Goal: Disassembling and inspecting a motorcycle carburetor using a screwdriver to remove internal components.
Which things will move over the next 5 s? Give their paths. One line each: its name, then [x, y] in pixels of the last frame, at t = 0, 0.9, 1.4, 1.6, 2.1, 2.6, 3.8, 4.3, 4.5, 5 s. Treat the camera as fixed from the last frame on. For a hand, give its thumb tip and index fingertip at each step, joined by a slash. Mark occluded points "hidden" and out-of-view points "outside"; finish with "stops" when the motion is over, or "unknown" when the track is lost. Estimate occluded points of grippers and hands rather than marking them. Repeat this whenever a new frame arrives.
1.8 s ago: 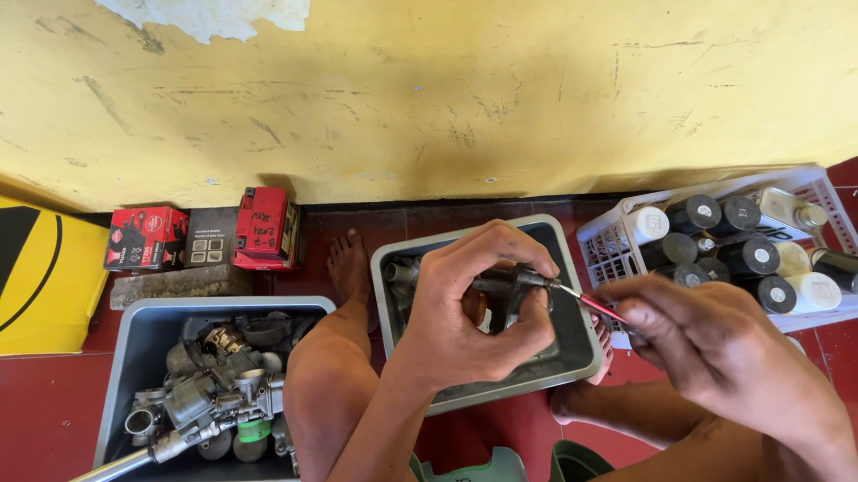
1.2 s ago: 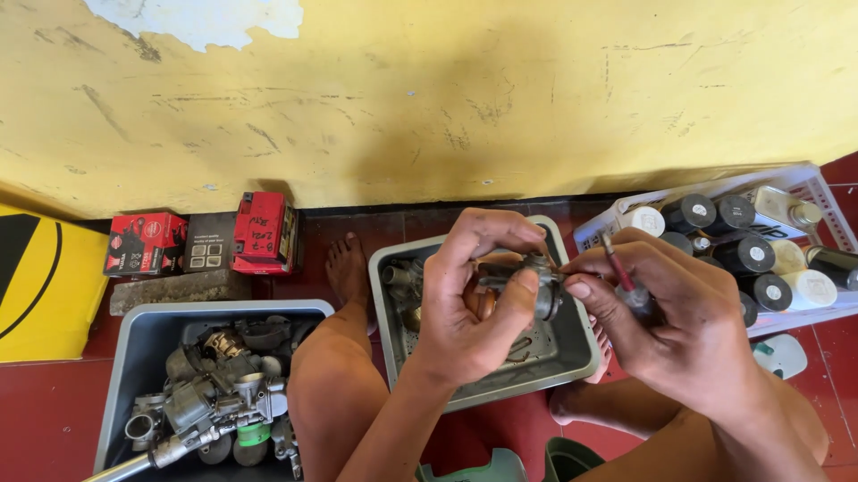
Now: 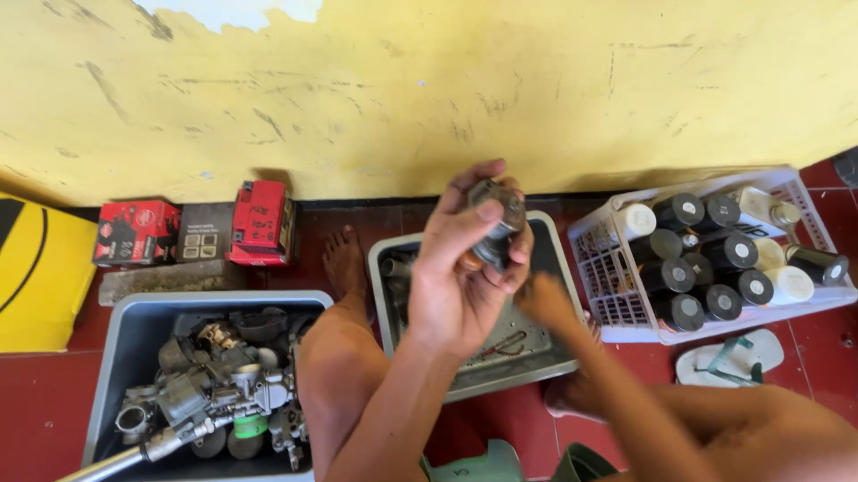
small grey metal carburetor: [493, 225] [484, 212] [483, 241] [486, 248] [473, 257] [473, 254] [505, 231] [536, 258] [541, 258] [536, 253]
clear-handled screwdriver with red shaft: hidden [514, 301] [545, 325] [544, 322] [545, 326] [540, 322] [686, 173] [717, 195] [722, 206] [714, 203]
left hand: [495, 212]/[503, 168] [465, 205]/[467, 184] [491, 205]/[497, 215] [507, 217]/[512, 230] [518, 225]/[512, 231] [511, 222]/[506, 241] [508, 213]/[526, 206] [542, 230]/[565, 220] [552, 238]/[570, 224] [558, 242]/[560, 224]
right hand: [520, 301]/[522, 304] [506, 299]/[509, 296] [546, 317]/[530, 246] [542, 311]/[530, 243] [544, 319]/[529, 249] [538, 321]/[526, 254] [693, 210]/[677, 156] [814, 171]/[840, 127] [815, 186]/[826, 141] [783, 188]/[793, 140]

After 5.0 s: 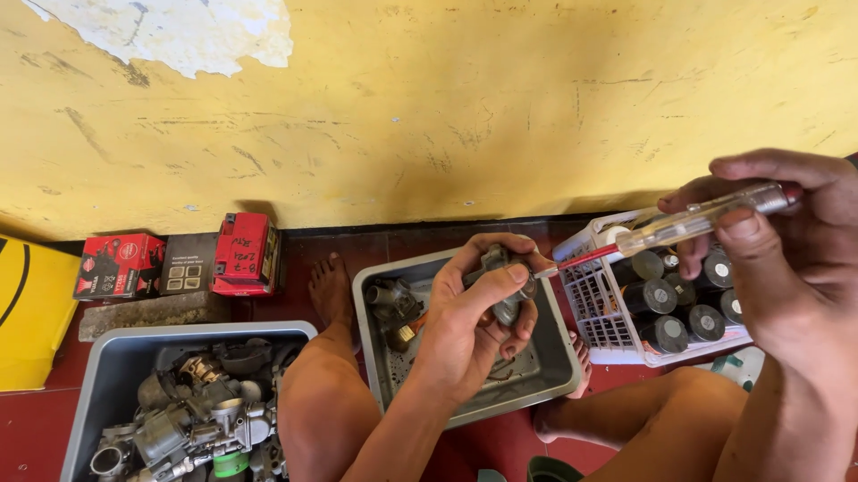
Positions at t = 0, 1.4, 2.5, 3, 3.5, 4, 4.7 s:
clear-handled screwdriver with red shaft: [670, 232] [661, 246] [656, 237] [662, 243] [668, 241] [674, 249] [663, 240]
left hand: [524, 274]/[526, 255] [531, 269]/[523, 260] [514, 258]/[521, 257] [529, 265]/[525, 258] [533, 267]/[521, 259] [533, 273]/[522, 263] [527, 267]/[515, 260]
right hand: [732, 217]/[737, 172] [722, 220]/[719, 192] [709, 216]/[707, 196] [710, 221]/[704, 189] [710, 205]/[718, 194] [721, 235]/[715, 204] [717, 228]/[708, 200]

